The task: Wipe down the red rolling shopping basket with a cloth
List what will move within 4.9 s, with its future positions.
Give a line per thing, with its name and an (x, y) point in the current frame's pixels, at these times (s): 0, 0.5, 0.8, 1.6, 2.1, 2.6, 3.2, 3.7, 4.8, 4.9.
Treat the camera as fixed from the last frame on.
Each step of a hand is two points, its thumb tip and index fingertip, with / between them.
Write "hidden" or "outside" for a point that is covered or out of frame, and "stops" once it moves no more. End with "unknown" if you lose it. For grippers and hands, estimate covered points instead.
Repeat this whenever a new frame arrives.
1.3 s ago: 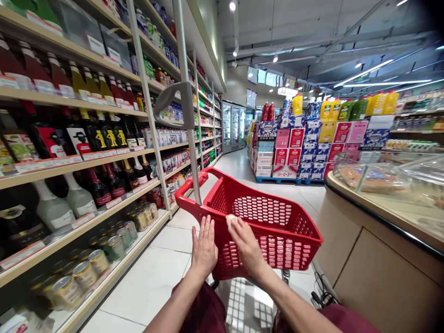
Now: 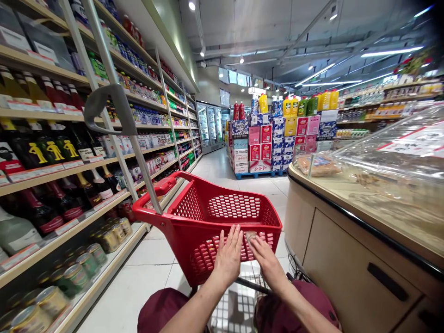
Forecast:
small white cloth: (251, 238) (269, 239) (277, 241) (249, 247) (225, 227) (213, 234) (185, 228) (169, 236) (200, 220) (192, 219)
left hand: (236, 252)/(242, 232) (254, 257)/(260, 237) (251, 256)/(258, 235) (226, 253)/(232, 232) (212, 256)/(214, 234) (195, 258)/(198, 235) (170, 259)/(170, 235) (155, 261)/(155, 235) (172, 246)/(171, 221) (176, 243)/(177, 219)
right hand: (259, 253)/(248, 242) (277, 253)/(267, 240) (287, 256)/(273, 242) (254, 255)/(243, 244) (235, 249)/(224, 239) (218, 253)/(206, 244) (196, 251)/(183, 243) (173, 254)/(161, 248) (208, 235)/(197, 220) (203, 235)/(191, 220)

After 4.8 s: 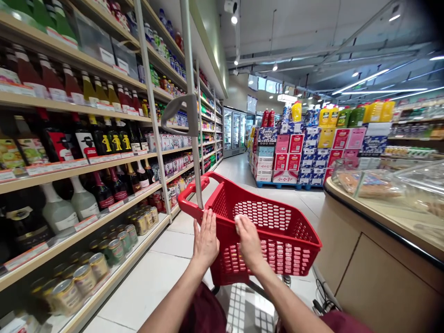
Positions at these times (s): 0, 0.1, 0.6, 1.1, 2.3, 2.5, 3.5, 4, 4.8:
small white cloth: (239, 218) (231, 216) (256, 223) (290, 229) (253, 224) (246, 222) (205, 244) (213, 225) (244, 230)
left hand: (213, 237)/(214, 214) (216, 235)/(219, 213) (238, 240)/(241, 221) (252, 246)/(256, 227) (219, 237)/(222, 216) (210, 235)/(212, 214) (188, 240)/(188, 219) (195, 244)/(195, 222) (228, 249)/(232, 227)
right hand: (245, 234)/(236, 218) (241, 233)/(231, 217) (270, 241)/(258, 223) (304, 250)/(293, 231) (264, 242)/(253, 223) (256, 241)/(244, 221) (205, 256)/(195, 249) (218, 246)/(209, 236) (250, 251)/(240, 239)

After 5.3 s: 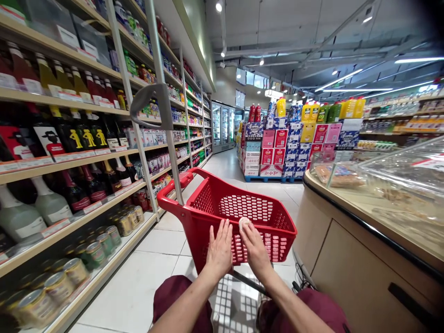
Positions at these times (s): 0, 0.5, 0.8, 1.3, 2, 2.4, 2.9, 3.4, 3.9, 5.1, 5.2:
small white cloth: (243, 223) (257, 247) (280, 237) (292, 252) (255, 239) (241, 238) (224, 241) (203, 219) (184, 217) (213, 214) (209, 211)
left hand: (228, 248)/(232, 227) (247, 253)/(252, 233) (259, 256)/(264, 234) (263, 257)/(270, 235) (232, 251)/(238, 229) (222, 252)/(225, 230) (205, 250)/(210, 227) (188, 251)/(192, 226) (172, 247)/(173, 224) (192, 233)/(195, 211) (196, 232)/(200, 211)
right hand: (247, 248)/(240, 236) (263, 258)/(255, 246) (285, 258)/(277, 244) (300, 265)/(287, 248) (259, 254)/(250, 242) (246, 253)/(236, 241) (229, 251)/(218, 241) (211, 244)/(200, 233) (186, 240)/(177, 232) (219, 225)/(211, 214) (216, 226)/(207, 214)

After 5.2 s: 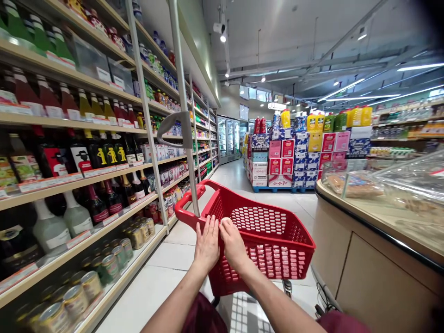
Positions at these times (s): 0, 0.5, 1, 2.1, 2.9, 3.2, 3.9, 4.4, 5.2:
small white cloth: (225, 221) (256, 228) (280, 232) (286, 252) (257, 258) (246, 245) (217, 232) (200, 237) (216, 221)
left hand: (214, 242)/(217, 221) (232, 247)/(236, 228) (243, 249)/(246, 230) (258, 265)/(262, 242) (236, 265)/(238, 241) (228, 262)/(231, 240) (204, 262)/(207, 237) (192, 262)/(192, 238) (204, 242)/(208, 222)
right hand: (233, 236)/(223, 224) (267, 245)/(255, 230) (292, 250)/(281, 233) (292, 269)/(280, 253) (262, 269)/(251, 257) (252, 264)/(240, 252) (228, 258)/(215, 246) (207, 256)/(195, 250) (227, 236)/(216, 221)

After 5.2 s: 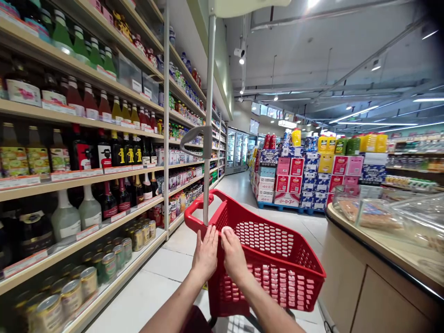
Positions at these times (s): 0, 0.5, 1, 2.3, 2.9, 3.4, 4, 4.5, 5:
small white cloth: (226, 230) (255, 241) (288, 252) (296, 253) (270, 248) (250, 242) (265, 249) (277, 249) (266, 247)
left hand: (214, 250)/(219, 230) (238, 259)/(242, 240) (252, 265)/(255, 245) (252, 268)/(253, 245) (242, 264)/(245, 242) (228, 257)/(232, 235) (222, 255)/(226, 233) (227, 257)/(232, 236) (238, 261)/(242, 240)
right hand: (236, 247)/(227, 231) (265, 260)/(254, 243) (304, 275)/(290, 254) (307, 278)/(293, 253) (282, 267)/(268, 247) (263, 262)/(250, 244) (267, 259)/(255, 243) (276, 261)/(264, 245) (279, 266)/(265, 248)

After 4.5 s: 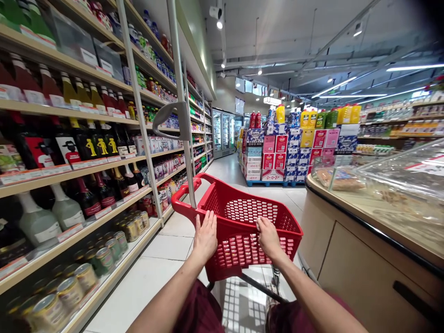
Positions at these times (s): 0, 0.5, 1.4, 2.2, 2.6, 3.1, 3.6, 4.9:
small white cloth: (259, 222) (249, 221) (271, 224) (292, 230) (289, 228) (281, 225) (282, 228) (194, 206)
left hand: (213, 236)/(217, 217) (224, 238)/(227, 219) (222, 235)/(224, 217) (227, 238)/(227, 218) (229, 239)/(228, 218) (230, 239)/(229, 218) (223, 237)/(224, 217) unknown
right hand: (259, 232)/(248, 220) (261, 236)/(249, 222) (283, 239)/(270, 224) (288, 237)/(277, 223) (295, 238)/(284, 225) (292, 239)/(280, 225) (281, 238)/(271, 221) (203, 216)/(194, 203)

